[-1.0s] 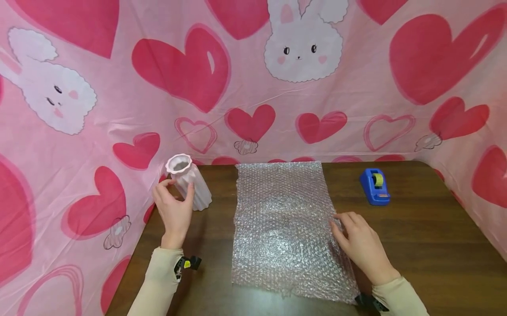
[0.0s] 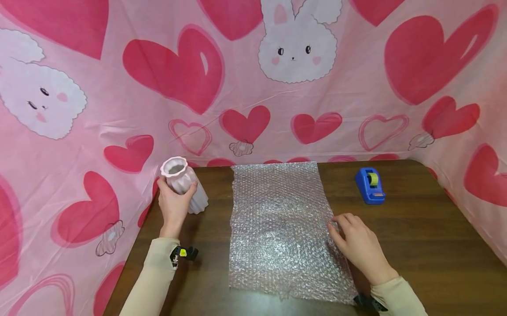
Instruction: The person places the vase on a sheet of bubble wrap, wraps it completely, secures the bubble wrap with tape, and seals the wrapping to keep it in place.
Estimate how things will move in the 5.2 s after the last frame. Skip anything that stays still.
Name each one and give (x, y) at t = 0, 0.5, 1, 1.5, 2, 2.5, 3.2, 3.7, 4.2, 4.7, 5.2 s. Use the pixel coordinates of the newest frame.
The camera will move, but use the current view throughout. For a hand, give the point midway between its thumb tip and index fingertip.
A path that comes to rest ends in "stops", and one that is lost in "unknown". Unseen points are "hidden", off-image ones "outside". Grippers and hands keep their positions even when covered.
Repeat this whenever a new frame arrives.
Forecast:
pink and white ribbed vase: (186, 186) (191, 188) (208, 190) (233, 199) (258, 213) (278, 222) (283, 224) (287, 231) (287, 244) (287, 256) (288, 262)
left hand: (178, 179) (182, 181) (200, 184) (226, 193) (250, 203) (271, 212) (276, 214) (252, 206) (284, 250) (282, 259) (282, 266)
right hand: (333, 227) (335, 226) (334, 226) (331, 227) (314, 228) (296, 235) (298, 243) (305, 246) (306, 253) (306, 264) (306, 268)

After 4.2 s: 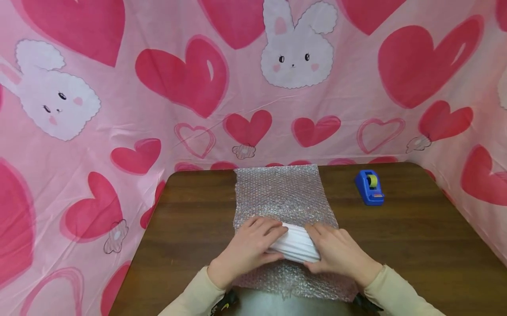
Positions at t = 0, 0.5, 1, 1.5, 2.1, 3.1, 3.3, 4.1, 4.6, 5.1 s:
pink and white ribbed vase: (288, 241) (289, 253) (290, 260) (291, 260) (293, 260) (293, 253) (293, 252) (292, 251) (292, 250) (292, 245)
left hand: (285, 247) (284, 257) (284, 263) (283, 273) (283, 261) (280, 252) (280, 252) (289, 252) (290, 252) (291, 248)
right hand: (307, 250) (307, 261) (307, 265) (307, 265) (308, 265) (296, 270) (297, 259) (296, 254) stops

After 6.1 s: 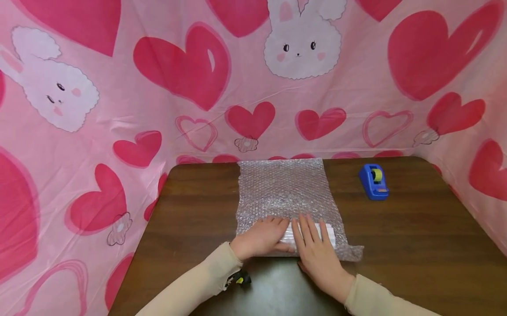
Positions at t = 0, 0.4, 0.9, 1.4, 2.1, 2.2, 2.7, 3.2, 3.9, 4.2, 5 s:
right hand: (297, 245) (300, 242) (300, 243) (300, 241) (300, 238) (300, 238) (300, 233) (304, 241) (302, 237) stops

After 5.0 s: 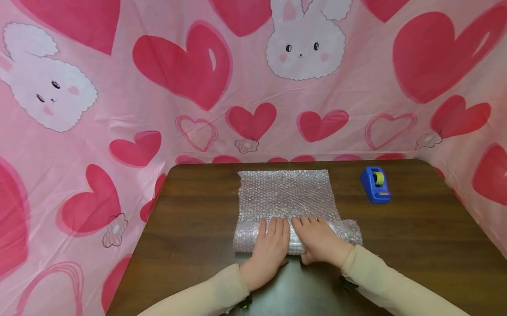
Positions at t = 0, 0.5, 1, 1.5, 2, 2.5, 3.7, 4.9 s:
right hand: (301, 245) (301, 243) (297, 233) (300, 245) (299, 244) (299, 240) (295, 230) (294, 240)

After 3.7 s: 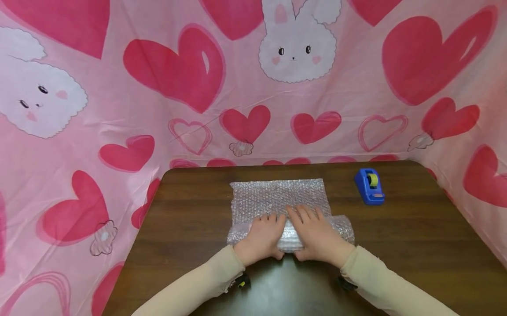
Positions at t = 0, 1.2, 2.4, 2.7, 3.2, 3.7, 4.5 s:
right hand: (292, 233) (291, 243) (287, 240) (286, 237) (284, 234) (287, 230) (297, 238)

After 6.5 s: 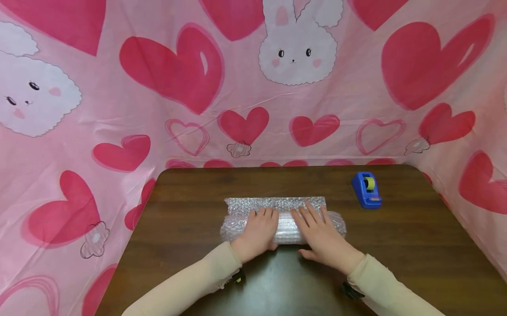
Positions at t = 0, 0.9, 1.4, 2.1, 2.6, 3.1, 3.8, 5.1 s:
sheet of bubble wrap: (282, 223) (282, 227) (282, 225) (281, 223) (281, 221) (282, 224) (284, 238) (282, 231)
left hand: (275, 233) (279, 231) (277, 233) (277, 230) (274, 230) (274, 233) (276, 247) (276, 233)

